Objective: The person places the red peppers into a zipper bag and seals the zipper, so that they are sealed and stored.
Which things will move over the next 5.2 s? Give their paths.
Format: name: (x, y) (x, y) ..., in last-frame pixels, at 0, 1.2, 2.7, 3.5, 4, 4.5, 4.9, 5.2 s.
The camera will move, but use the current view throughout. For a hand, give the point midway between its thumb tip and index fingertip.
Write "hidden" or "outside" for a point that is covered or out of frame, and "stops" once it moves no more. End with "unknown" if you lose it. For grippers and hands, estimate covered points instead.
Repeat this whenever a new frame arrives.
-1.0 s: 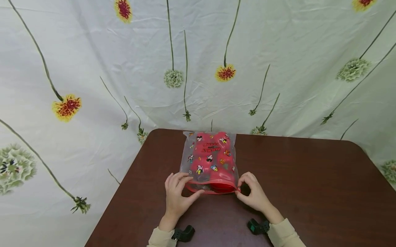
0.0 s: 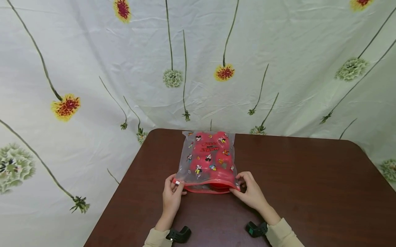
left hand: (172, 177) (175, 178) (179, 179) (179, 178) (177, 178) (172, 177) (167, 178) (163, 179)

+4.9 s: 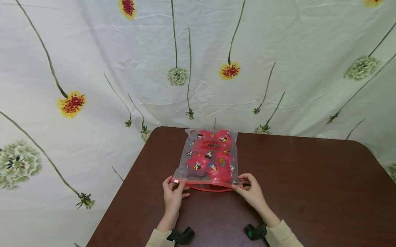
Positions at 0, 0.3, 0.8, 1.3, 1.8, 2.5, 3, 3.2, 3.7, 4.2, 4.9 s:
right hand: (228, 181) (233, 183) (195, 203) (173, 185) (173, 180) (178, 179) stops

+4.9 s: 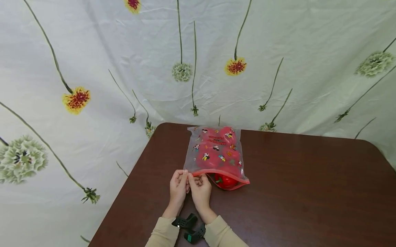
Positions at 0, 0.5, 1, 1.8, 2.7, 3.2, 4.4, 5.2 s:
left hand: (180, 173) (180, 173) (179, 174) (186, 178) (186, 185) (184, 185) (182, 180) (180, 178)
right hand: (183, 175) (182, 176) (184, 175) (194, 180) (200, 182) (208, 178) (215, 172) (225, 173)

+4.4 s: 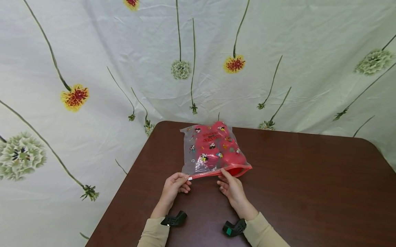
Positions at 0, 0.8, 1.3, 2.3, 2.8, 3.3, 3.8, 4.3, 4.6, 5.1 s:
left hand: (181, 178) (178, 176) (179, 176) (175, 174) (176, 180) (177, 179) (178, 178) (177, 177) (171, 175) (171, 175)
right hand: (213, 170) (224, 171) (221, 171) (210, 173) (195, 179) (177, 179) (179, 176) (182, 173) (192, 171) (198, 170)

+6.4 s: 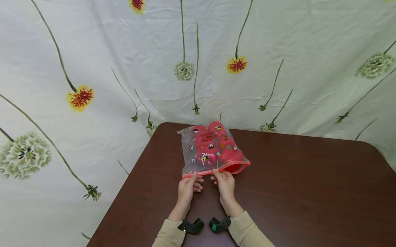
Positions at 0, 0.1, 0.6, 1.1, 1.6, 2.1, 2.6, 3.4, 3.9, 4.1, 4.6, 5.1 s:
left hand: (191, 175) (191, 175) (192, 175) (190, 175) (198, 175) (197, 177) (197, 176) (198, 176) (198, 176) stops

